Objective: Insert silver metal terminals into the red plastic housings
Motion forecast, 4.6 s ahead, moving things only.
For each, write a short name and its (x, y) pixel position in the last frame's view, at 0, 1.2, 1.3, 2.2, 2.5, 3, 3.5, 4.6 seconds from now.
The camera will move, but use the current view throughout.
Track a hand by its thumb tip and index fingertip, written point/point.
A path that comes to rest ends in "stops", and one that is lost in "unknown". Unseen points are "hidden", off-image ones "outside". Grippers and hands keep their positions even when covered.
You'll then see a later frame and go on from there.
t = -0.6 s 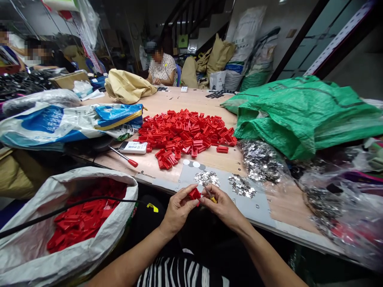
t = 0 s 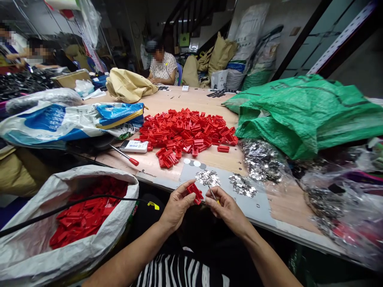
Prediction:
red plastic housing: (195, 193) (196, 199) (197, 199) (199, 201) (200, 202) (202, 198) (193, 189) (195, 192)
small yellow-handled screwdriver: (214, 197) (206, 207) (205, 206) hidden hidden (218, 200) (207, 195) (204, 195)
left hand: (196, 194)/(195, 181) (202, 199)/(201, 186) (201, 198)/(201, 186) (201, 199)/(203, 189) (203, 202)/(203, 190) (207, 205)/(204, 189) (199, 195)/(200, 181) (197, 196)/(201, 186)
right hand: (206, 196)/(208, 197) (205, 209)/(195, 206) (204, 209)/(194, 205) (205, 211)/(201, 213) (205, 210)/(202, 211) (207, 200)/(213, 203) (208, 196)/(203, 191) (206, 197)/(200, 194)

